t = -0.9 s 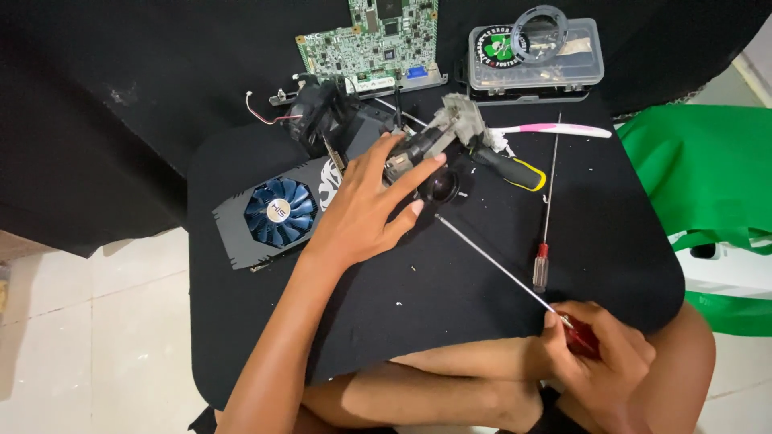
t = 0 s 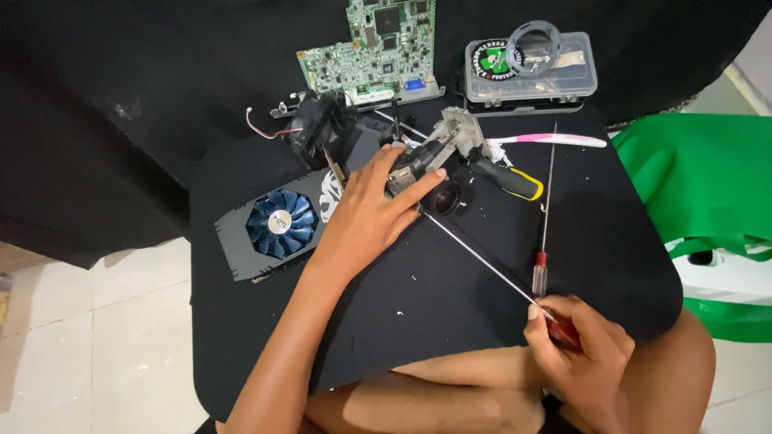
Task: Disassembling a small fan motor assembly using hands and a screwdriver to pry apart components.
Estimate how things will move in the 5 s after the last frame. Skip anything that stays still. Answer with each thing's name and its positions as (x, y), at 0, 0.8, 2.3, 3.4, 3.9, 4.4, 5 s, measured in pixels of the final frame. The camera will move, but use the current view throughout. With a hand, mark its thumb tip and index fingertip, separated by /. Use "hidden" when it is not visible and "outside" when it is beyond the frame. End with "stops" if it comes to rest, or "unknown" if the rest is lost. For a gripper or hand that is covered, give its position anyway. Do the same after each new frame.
long red-handled screwdriver: (504, 278) (504, 276) (518, 265) (528, 259) (531, 258) (535, 259) (534, 251)
left hand: (411, 204)/(438, 172) (413, 204)/(442, 174) (410, 195)/(450, 180) (403, 192)/(451, 179) stops
right hand: (537, 308)/(539, 308) (539, 305)/(538, 303) (560, 287)/(552, 295) (583, 290)/(569, 290) (600, 270)/(578, 290) (595, 277)/(580, 298) (613, 266)/(601, 290)

